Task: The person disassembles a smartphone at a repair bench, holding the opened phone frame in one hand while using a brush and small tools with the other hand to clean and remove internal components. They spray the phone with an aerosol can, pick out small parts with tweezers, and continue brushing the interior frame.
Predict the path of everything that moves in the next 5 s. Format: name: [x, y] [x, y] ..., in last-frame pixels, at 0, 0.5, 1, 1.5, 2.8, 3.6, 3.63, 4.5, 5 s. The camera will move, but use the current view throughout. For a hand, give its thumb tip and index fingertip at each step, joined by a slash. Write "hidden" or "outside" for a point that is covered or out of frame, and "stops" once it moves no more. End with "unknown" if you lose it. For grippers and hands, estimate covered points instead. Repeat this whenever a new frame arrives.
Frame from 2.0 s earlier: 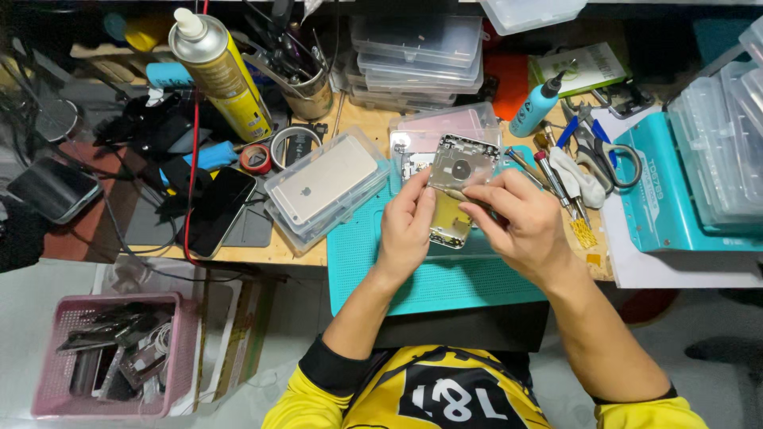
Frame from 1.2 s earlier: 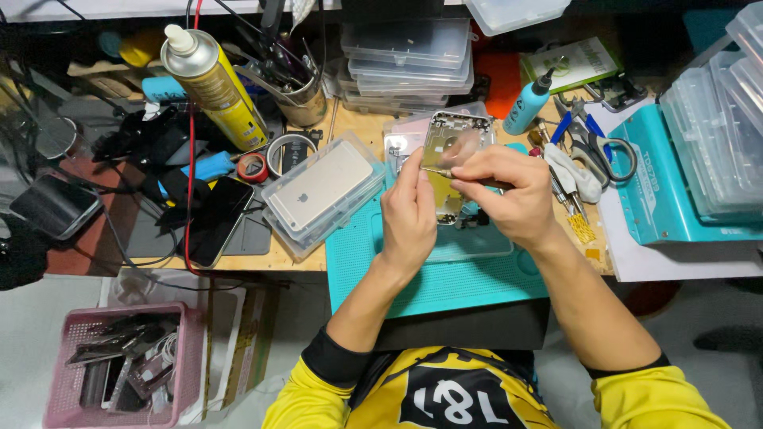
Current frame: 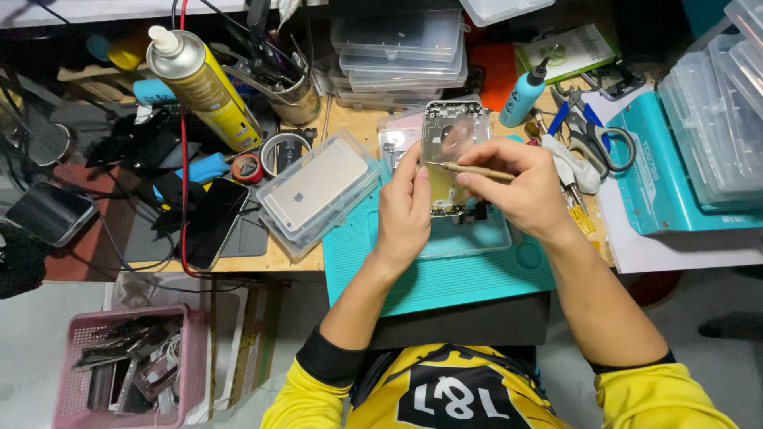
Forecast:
silver phone back housing: [455, 160] [453, 157] [421, 151] [319, 158] [454, 159] [456, 162] [457, 161] [450, 157] [447, 156]
gold precision screwdriver: [479, 172] [479, 170] [494, 169] [463, 158] [472, 185] [476, 187] [476, 187] [467, 181] [472, 179]
left hand: [424, 170]/[432, 141] [426, 172]/[431, 141] [405, 167]/[405, 138] [312, 181]/[301, 151] [419, 153]/[438, 138] [419, 154]/[439, 139] [419, 154]/[439, 139] [415, 155]/[434, 137] [418, 154]/[435, 134]
right hand: [464, 175]/[464, 164] [465, 174]/[462, 165] [484, 172]/[491, 165] [458, 163]/[453, 159] [467, 192]/[467, 181] [469, 192]/[470, 182] [469, 192]/[470, 181] [456, 183]/[459, 169] [452, 180]/[452, 167]

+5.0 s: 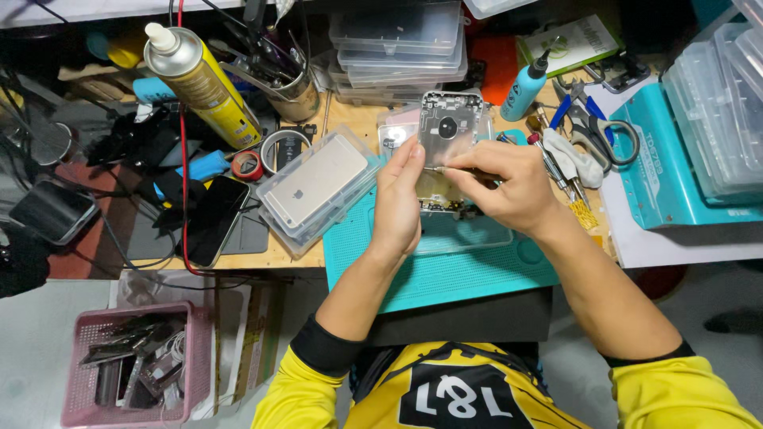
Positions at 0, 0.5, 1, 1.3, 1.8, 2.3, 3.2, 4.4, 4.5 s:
silver phone back housing: [447, 151] [442, 150] [445, 143] [455, 144] [456, 145] [426, 146] [381, 154] [362, 163] [354, 170]
gold precision screwdriver: [472, 174] [470, 172] [476, 168] [482, 166] [486, 165] [456, 164] [412, 172] [490, 156] [505, 155]
left hand: [418, 149]/[435, 129] [415, 148]/[430, 128] [417, 141]/[436, 124] [425, 143]/[443, 122] [428, 144]/[445, 124] [398, 148]/[414, 129] [353, 169]/[364, 143] [339, 180]/[345, 154] [336, 187]/[340, 159]
right hand: [452, 175]/[453, 162] [450, 173]/[447, 162] [458, 171]/[454, 161] [466, 170]/[465, 162] [467, 170]/[468, 165] [442, 167]/[439, 165] [402, 177]/[395, 167] [479, 160]/[473, 148] [503, 164]/[491, 147]

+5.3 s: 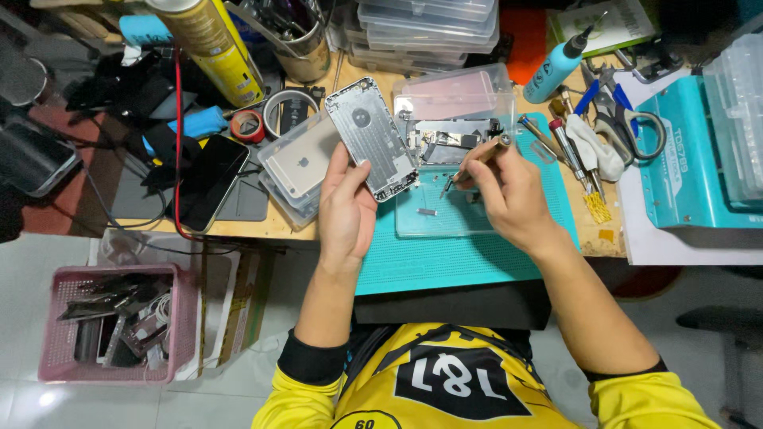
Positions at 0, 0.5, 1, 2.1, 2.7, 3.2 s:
silver phone back housing: [372, 138] [384, 141] [465, 140] [466, 130] [465, 126] [461, 125]
left hand: [365, 165]/[363, 128] [350, 147]/[367, 132] [430, 128]/[451, 118] [426, 119]/[449, 109] [424, 113]/[450, 106] [420, 113]/[444, 102]
right hand: [475, 164]/[470, 164] [477, 163]/[474, 157] [478, 182]/[481, 165] [472, 172]/[473, 153] [471, 167]/[474, 146] [469, 166]/[470, 144]

